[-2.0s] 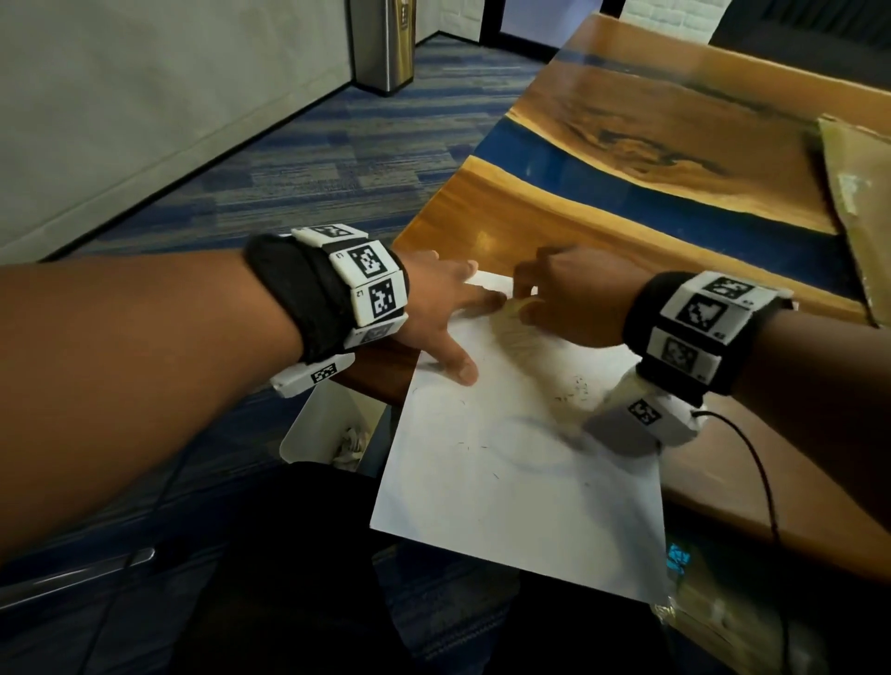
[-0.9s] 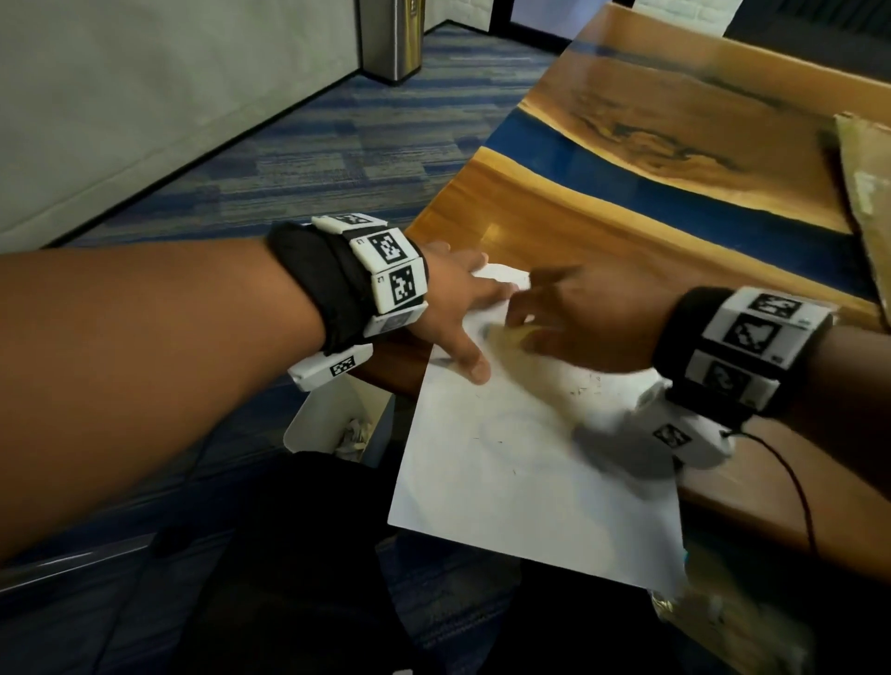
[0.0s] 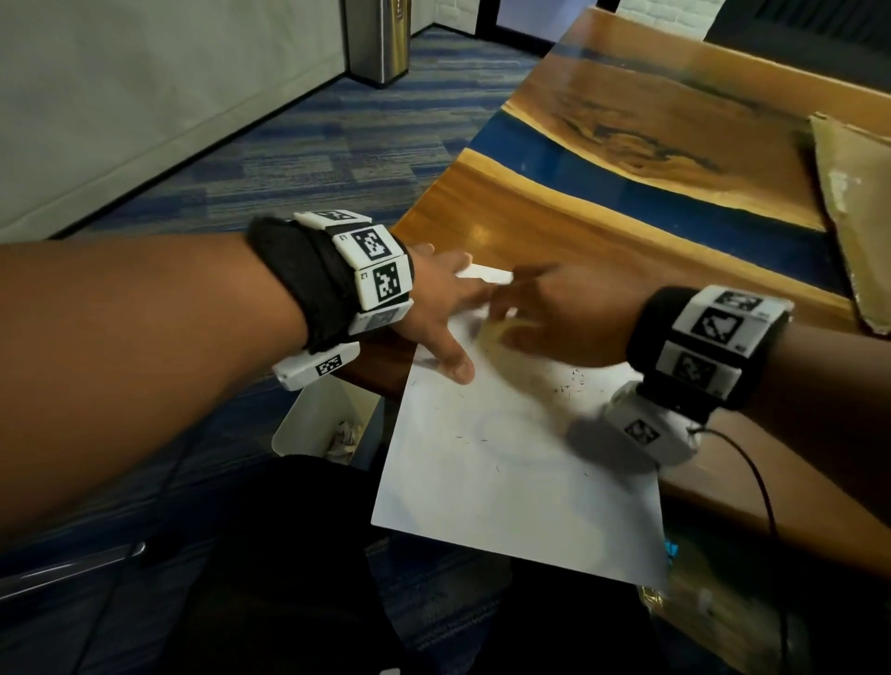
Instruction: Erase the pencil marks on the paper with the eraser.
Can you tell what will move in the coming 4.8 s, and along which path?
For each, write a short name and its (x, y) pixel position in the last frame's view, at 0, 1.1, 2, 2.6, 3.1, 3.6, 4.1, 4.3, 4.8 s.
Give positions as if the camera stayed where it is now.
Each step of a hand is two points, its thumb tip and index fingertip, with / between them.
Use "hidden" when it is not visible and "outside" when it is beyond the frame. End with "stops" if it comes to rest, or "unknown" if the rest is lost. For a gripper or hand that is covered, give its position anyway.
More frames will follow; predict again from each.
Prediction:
small white eraser: (500, 326) (514, 326) (519, 341) (506, 363) (507, 366) (540, 310) (498, 364) (508, 316) (530, 336)
left hand: (472, 380)/(496, 288) (471, 379)/(502, 286) (469, 378)/(513, 297) (466, 377)/(510, 299) (485, 392)/(513, 294) (483, 390)/(511, 293) (485, 393)/(504, 296) (482, 391)/(497, 282) (486, 390)/(513, 293)
right hand: (501, 331)/(487, 321) (517, 329)/(502, 319) (521, 350)/(502, 337) (519, 366)/(497, 352) (509, 371)/(493, 361) (538, 310)/(526, 298) (501, 368)/(486, 360) (507, 318)/(500, 306) (528, 341)/(512, 326)

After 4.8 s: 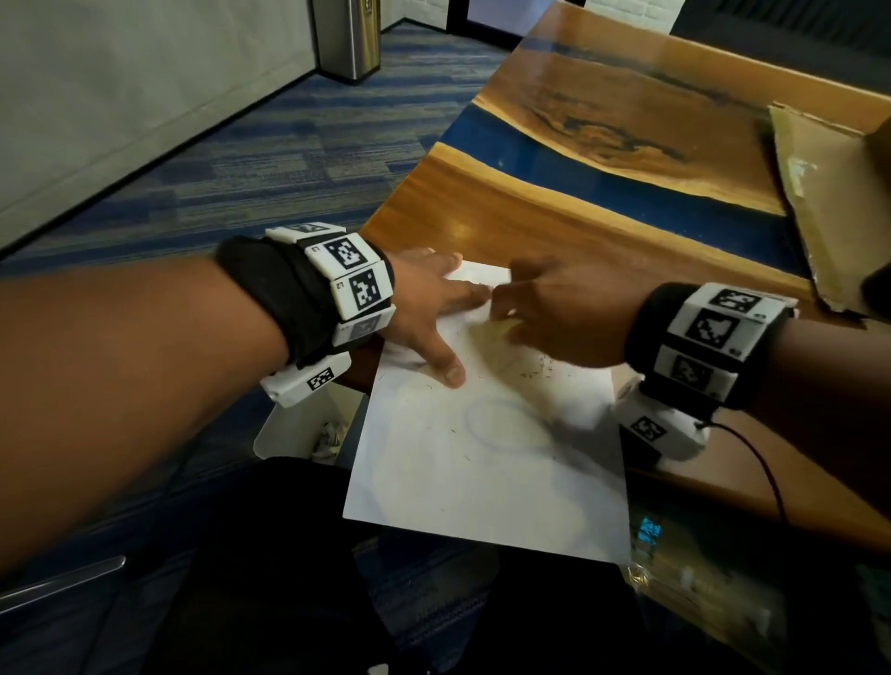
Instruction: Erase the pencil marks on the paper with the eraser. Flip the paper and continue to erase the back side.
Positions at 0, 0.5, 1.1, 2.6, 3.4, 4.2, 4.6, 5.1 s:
white sheet of paper: (491, 397) (488, 396) (489, 396) (481, 382) (481, 382) (479, 384) (469, 372) (391, 312)
small white eraser: (504, 326) (482, 374) (486, 383) (521, 322) (514, 338) (508, 370) (620, 316) (548, 323)
left hand: (462, 381)/(487, 285) (462, 381)/(487, 285) (461, 382)/(492, 285) (467, 392)/(480, 284) (470, 395)/(497, 295) (472, 391)/(499, 297) (431, 323)/(426, 252) (327, 250)/(315, 254)
right hand: (502, 332)/(486, 318) (489, 379)/(468, 367) (495, 386)/(477, 377) (522, 328)/(516, 313) (513, 347)/(495, 329) (513, 376)/(495, 360) (614, 322)/(612, 300) (534, 315)/(542, 325)

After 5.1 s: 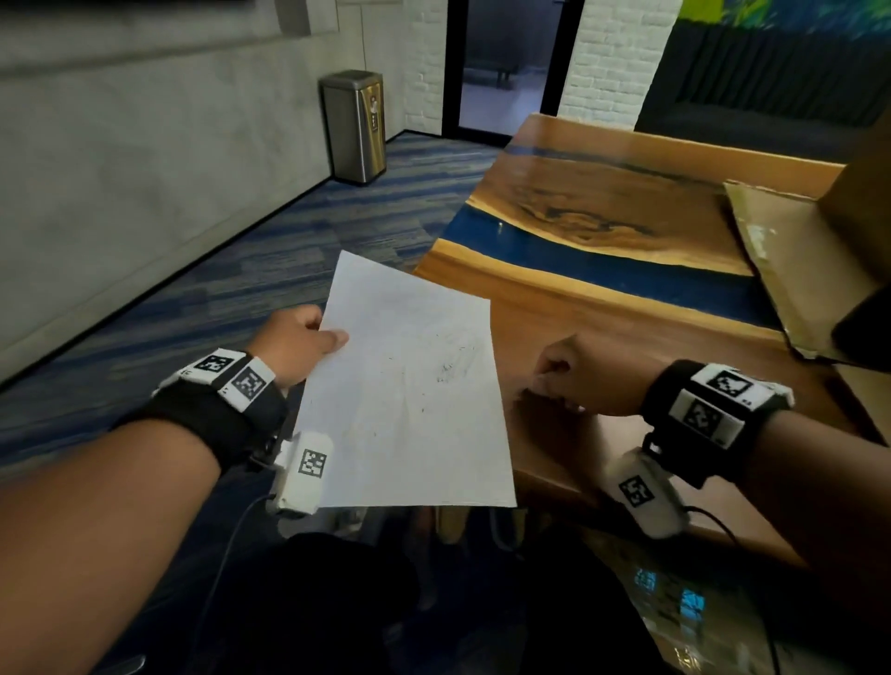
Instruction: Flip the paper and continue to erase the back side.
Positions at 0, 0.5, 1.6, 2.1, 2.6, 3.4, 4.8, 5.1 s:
white sheet of paper: (408, 385) (495, 209) (460, 376) (478, 404) (485, 410) (454, 424) (458, 415) (455, 414)
small white eraser: (540, 387) (617, 371) (601, 379) (513, 363) (470, 363) (513, 394) (504, 382) (493, 401)
left hand: (353, 337)/(343, 341) (399, 191)/(411, 180) (402, 379)/(395, 319) (427, 431)/(419, 355) (430, 438)/(433, 360) (463, 434)/(453, 355) (463, 447)/(471, 360) (473, 447)/(467, 374)
right hand: (531, 381)/(539, 389) (579, 231)/(570, 252) (600, 364)/(593, 350) (520, 366)/(523, 366) (469, 365)/(464, 362) (520, 393)/(506, 385) (506, 382)/(488, 373) (499, 398)/(481, 391)

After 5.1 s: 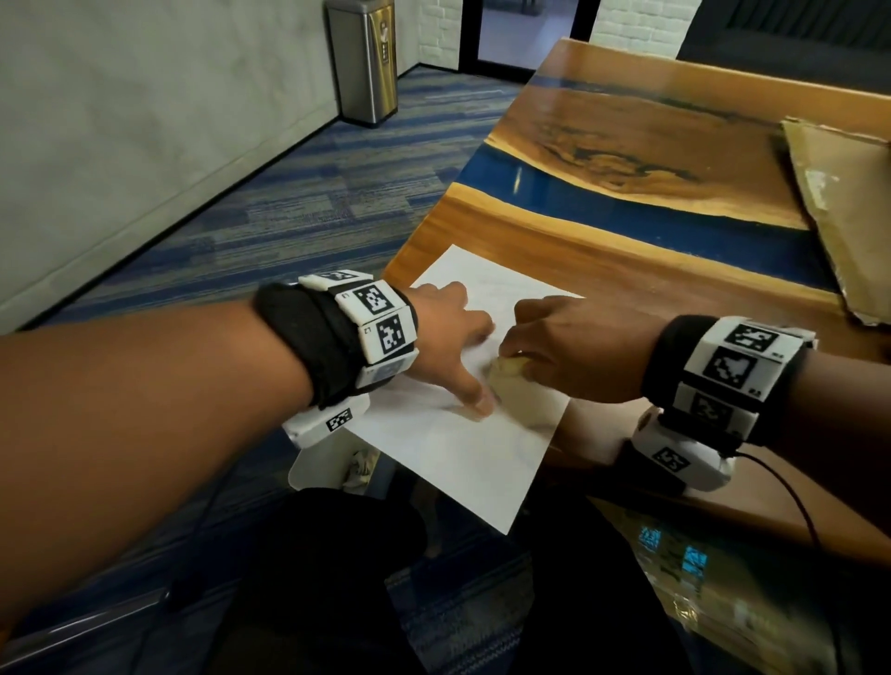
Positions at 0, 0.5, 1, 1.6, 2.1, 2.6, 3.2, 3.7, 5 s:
small white eraser: (510, 366) (537, 333) (511, 384) (543, 337) (493, 372) (546, 340) (538, 341) (514, 390) (535, 359)
left hand: (485, 415)/(480, 334) (479, 420)/(504, 321) (466, 424)/(502, 328) (486, 416)/(504, 327) (495, 421)/(487, 342) (488, 425)/(512, 325) (483, 425)/(511, 326) (485, 427)/(514, 331) (521, 420)/(524, 326)
right hand: (516, 363)/(496, 354) (537, 332)/(522, 328) (519, 381)/(499, 376) (542, 337)/(534, 325) (495, 368)/(472, 359) (546, 345)/(535, 340) (541, 349)/(524, 337) (532, 388)/(513, 382) (541, 361)/(523, 343)

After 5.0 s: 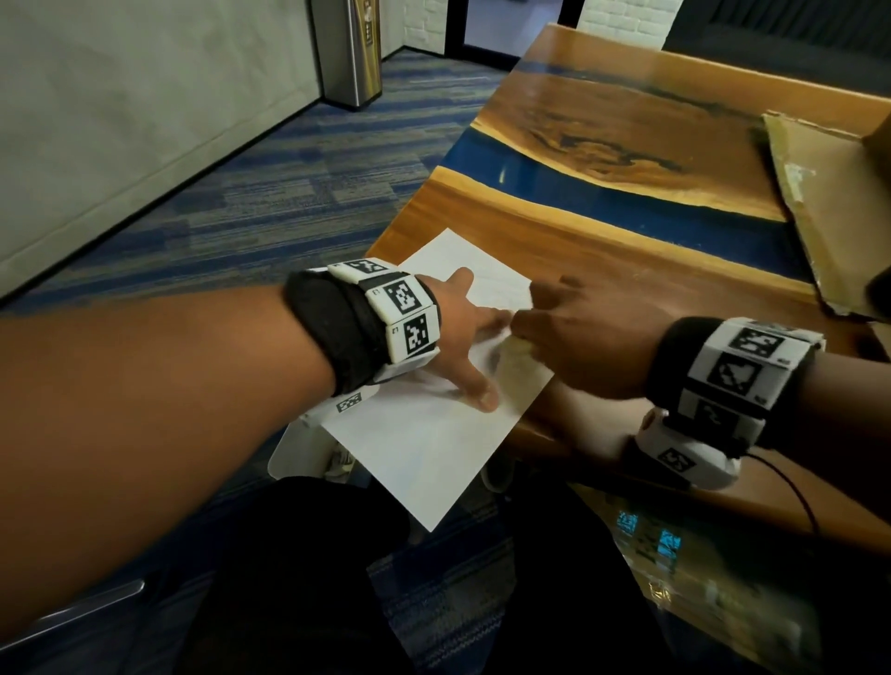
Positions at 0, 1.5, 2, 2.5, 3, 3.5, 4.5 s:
white sheet of paper: (440, 366) (425, 409) (432, 414) (433, 420) (431, 420) (434, 420) (435, 414)
small white eraser: (519, 345) hidden (526, 364) (548, 334) (527, 349) (518, 364) (507, 376)
right hand: (525, 348)/(507, 330) (537, 372)/(510, 365) (535, 364)/(511, 356) (548, 341)/(534, 326) (527, 354)/(512, 342) (523, 363)/(508, 355) (518, 379)/(497, 370)

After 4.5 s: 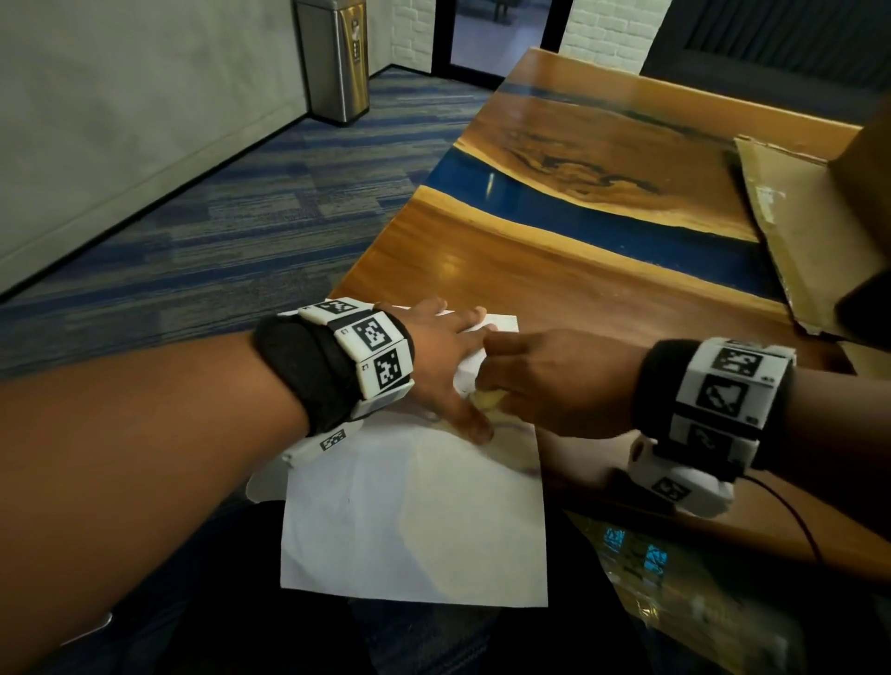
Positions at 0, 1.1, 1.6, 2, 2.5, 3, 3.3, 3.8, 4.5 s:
white sheet of paper: (415, 438) (428, 446) (444, 451) (448, 454) (448, 455) (447, 456) (449, 456) (446, 454) (430, 434)
small white eraser: (487, 399) (488, 392) (506, 342) (485, 382) (480, 374) (477, 367) (477, 370) (498, 357) (519, 321)
left hand: (491, 439)/(494, 332) (464, 429)/(480, 329) (470, 430)/(480, 320) (455, 426)/(476, 321) (452, 423)/(481, 318) (451, 427)/(484, 322) (455, 430)/(481, 321) (454, 433)/(475, 321) (424, 394)/(413, 326)
right hand: (498, 402)/(477, 392) (495, 394)/(474, 385) (501, 348)/(488, 340) (486, 386)/(469, 376) (481, 375)/(460, 363) (480, 366)/(468, 361) (482, 368)/(467, 360) (501, 357)/(479, 346) (533, 327)/(517, 331)

